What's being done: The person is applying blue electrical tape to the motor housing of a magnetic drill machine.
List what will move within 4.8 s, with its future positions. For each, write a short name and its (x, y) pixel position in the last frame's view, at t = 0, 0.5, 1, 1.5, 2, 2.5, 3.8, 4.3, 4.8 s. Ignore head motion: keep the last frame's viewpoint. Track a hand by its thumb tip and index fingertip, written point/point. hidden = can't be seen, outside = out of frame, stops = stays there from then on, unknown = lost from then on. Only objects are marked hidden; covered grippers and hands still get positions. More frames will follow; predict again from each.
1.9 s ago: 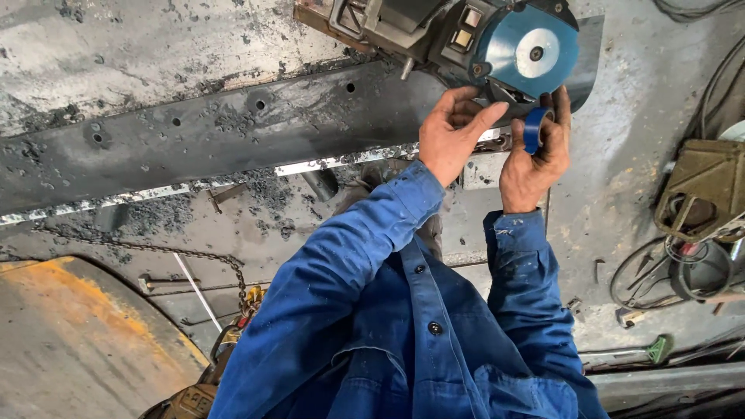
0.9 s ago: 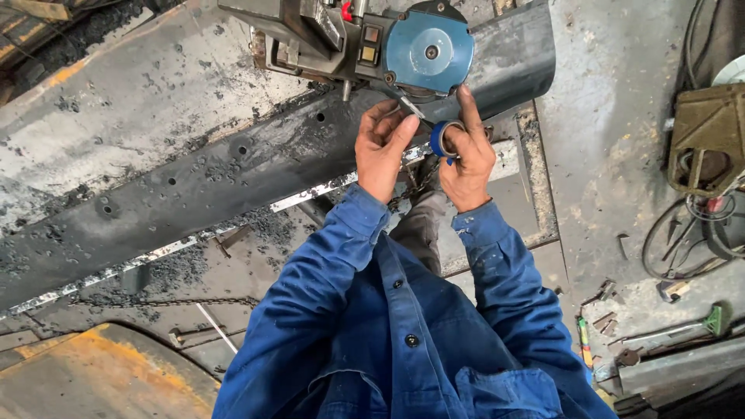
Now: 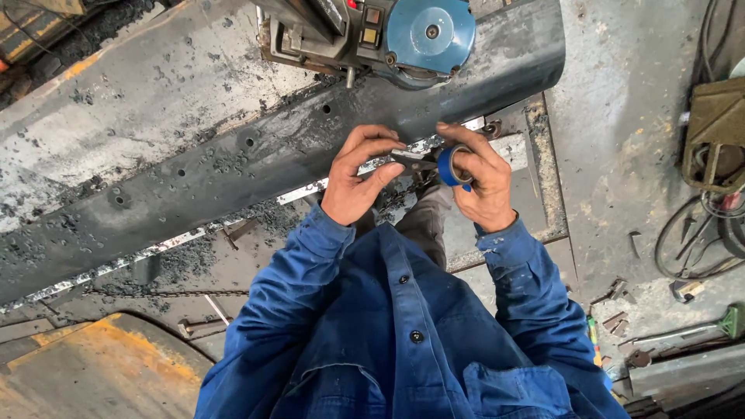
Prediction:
blue electrical tape roll: (455, 165) (456, 136) (454, 94) (450, 98) (446, 116) (457, 99) stops
black plastic motor cover piece: (411, 159) (410, 127) (413, 81) (412, 85) (408, 98) (416, 91) (418, 81) (416, 84) (416, 87)
left hand: (402, 170)/(400, 148) (406, 137)/(402, 115) (402, 95)/(387, 78) (398, 97)/(384, 80) (393, 111)/(385, 91) (402, 105)/(392, 91) (409, 92)/(394, 80) (408, 97)/(391, 82) (409, 102)/(390, 83)
right hand: (449, 167)/(448, 161) (444, 139)/(447, 132) (440, 94)/(448, 88) (446, 99)/(450, 88) (441, 113)/(445, 102) (444, 102)/(451, 94) (439, 93)/(451, 94) (439, 97)/(453, 93) (452, 100)/(450, 89)

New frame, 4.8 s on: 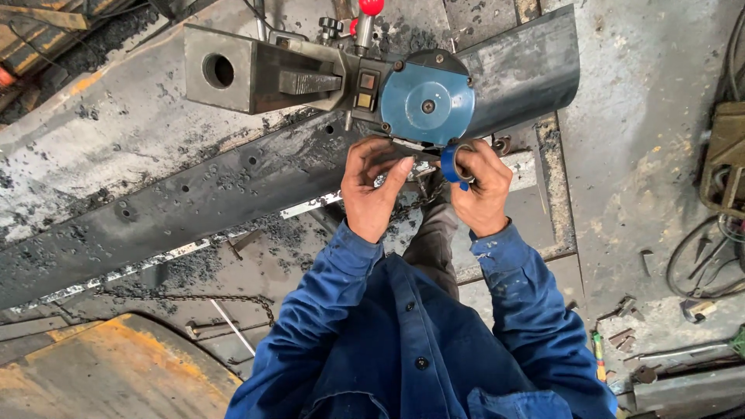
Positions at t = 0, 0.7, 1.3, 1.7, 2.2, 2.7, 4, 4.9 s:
blue electrical tape roll: (456, 164) (459, 167) (455, 166) (456, 167) (471, 145) (472, 107) (488, 100) (522, 99)
black plastic motor cover piece: (414, 150) (416, 152) (413, 150) (416, 152) (418, 150) (420, 142) (422, 150) (447, 150)
left hand: (408, 165)/(388, 143) (408, 164)/(389, 146) (405, 158)/(378, 129) (411, 165)/(374, 92) (418, 168)/(441, 47) (435, 156)/(454, 39) (426, 162)/(365, 85) (426, 172)/(405, 73)
right hand: (453, 163)/(450, 155) (437, 160)/(454, 161) (432, 160)/(454, 162) (440, 159)/(458, 163) (431, 149)/(472, 138) (433, 148)/(476, 91) (434, 161)/(477, 78) (462, 154)/(512, 87)

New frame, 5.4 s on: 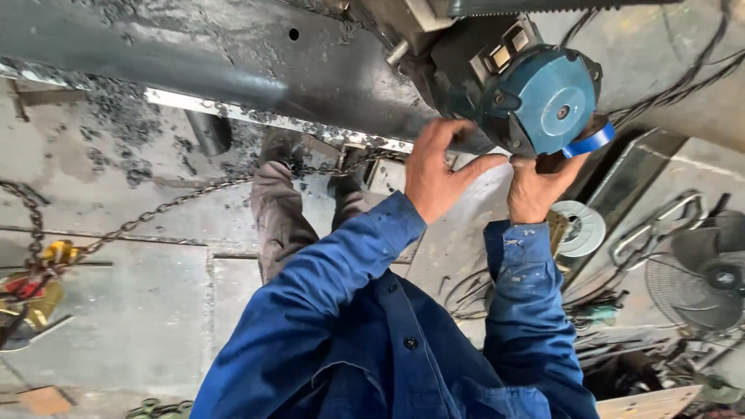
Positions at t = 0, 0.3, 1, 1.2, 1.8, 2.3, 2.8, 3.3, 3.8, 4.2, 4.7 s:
blue electrical tape roll: (588, 140) (590, 137) (591, 136) (590, 137) (593, 139) (592, 151) (591, 157) (579, 145) (568, 142) (555, 122) (559, 120)
black plastic motor cover piece: (512, 137) (509, 133) (510, 133) (512, 134) (513, 141) (511, 150) (511, 155) (515, 148) (526, 148) (560, 164) (573, 167)
left hand: (498, 162)/(468, 127) (515, 153)/(484, 134) (512, 147)/(485, 130) (515, 147)/(482, 131) (503, 163)/(484, 59) (491, 172)/(530, 62) (492, 178)/(537, 60) (489, 163)/(544, 56) (481, 155)/(583, 68) (493, 158)/(620, 86) (484, 147)/(612, 85)
right hand: (518, 146)/(582, 123) (517, 147)/(587, 116) (519, 149)/(580, 119) (516, 151)/(584, 123) (513, 151)/(597, 132) (511, 161)/(600, 151) (513, 166)/(606, 159) (491, 158)/(587, 132) (478, 162)/(584, 134) (485, 152)/(572, 116) (497, 148)/(572, 123)

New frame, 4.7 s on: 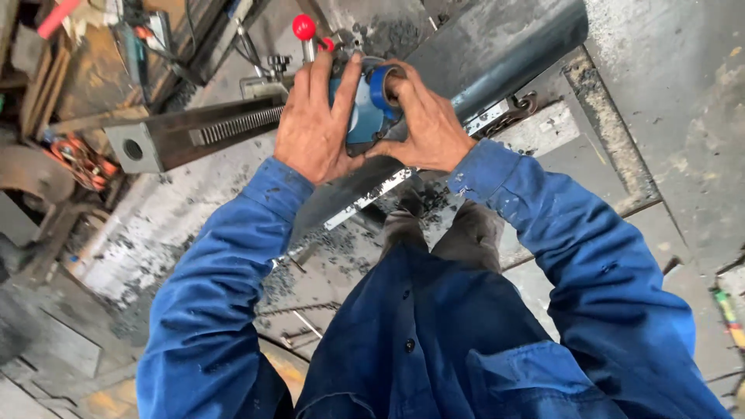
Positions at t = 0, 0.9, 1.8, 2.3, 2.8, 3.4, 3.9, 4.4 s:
blue electrical tape roll: (385, 88) (497, 176) (554, 263) (543, 282) (506, 261) (471, 289) (448, 314) (432, 311)
left hand: (361, 160)/(353, 53) (361, 157)/(357, 66) (356, 142)/(343, 62) (352, 157)/(331, 72) (354, 158)/(329, 85) (412, 297)/(423, 270) (425, 327)/(441, 302) (411, 305)/(413, 294)
right hand: (369, 152)/(387, 84) (471, 184)/(484, 170) (533, 259)/(535, 257) (521, 276)/(525, 273) (485, 264)/(490, 254) (464, 302)/(456, 277) (441, 316)/(450, 276) (427, 308)/(425, 289)

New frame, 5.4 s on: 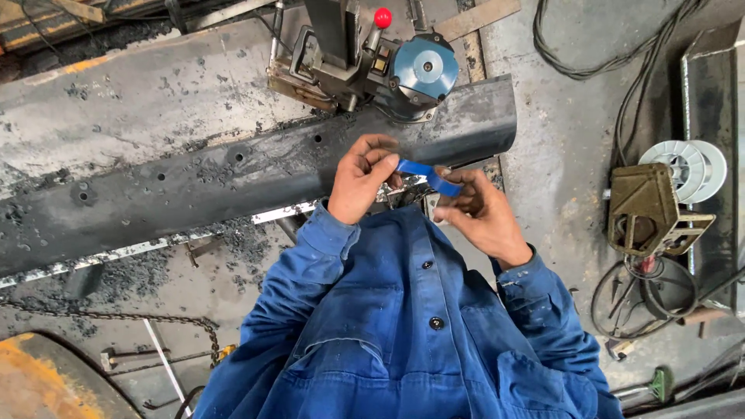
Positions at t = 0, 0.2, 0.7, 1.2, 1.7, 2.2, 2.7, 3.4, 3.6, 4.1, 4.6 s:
blue electrical tape roll: (445, 183) (450, 158) (437, 113) (441, 81) (408, 29) (423, 23) (454, 35) (463, 93) (461, 105) (439, 125) (407, 143)
left hand: (393, 158)/(395, 145) (390, 152)/(399, 146) (392, 133)/(393, 133) (393, 112)/(392, 108) (376, 74)/(374, 69) (388, 63)/(387, 55) (384, 69)/(387, 60) (381, 73)/(384, 60) stops
right hand: (439, 211)/(446, 178) (444, 173)/(450, 157) (441, 96)/(441, 90) (443, 72)/(439, 60) (408, 20)/(401, 11) (423, 12)/(415, 6) (454, 28)/(442, 19) (471, 96)/(466, 75) (468, 107)/(468, 86) (443, 130)/(447, 106) (407, 149)/(416, 129)

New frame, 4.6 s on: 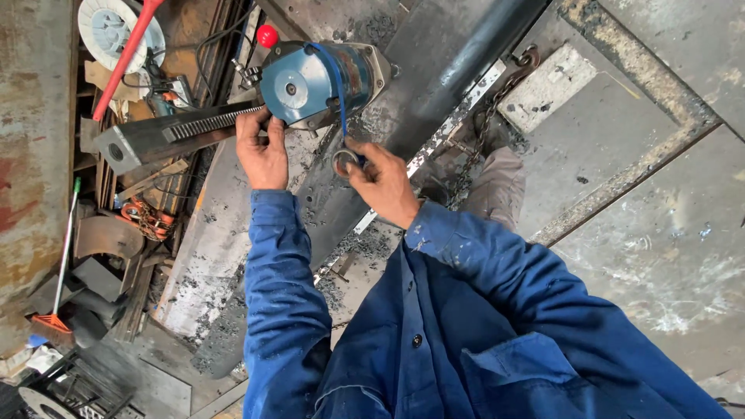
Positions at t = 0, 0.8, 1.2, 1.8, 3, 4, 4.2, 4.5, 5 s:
blue electrical tape roll: (347, 163) (305, 149) (301, 145) (276, 117) (251, 87) (280, 39) (270, 28) (296, 14) (337, 35)
left hand: (278, 117)/(274, 108) (285, 135)/(281, 125) (294, 143)/(289, 129) (271, 115)/(271, 124) (300, 134)/(284, 122) (309, 132)/(306, 126) (312, 136)/(296, 125) (333, 135)/(278, 120) (336, 127)/(283, 123)
right hand: (351, 169)/(347, 142) (309, 158)/(313, 134) (307, 160)/(310, 134) (278, 118)/(261, 106) (244, 75)/(224, 76) (283, 33)/(274, 1) (284, 34)/(270, 10) (317, 15)/(309, 2) (357, 56)/(353, 34)

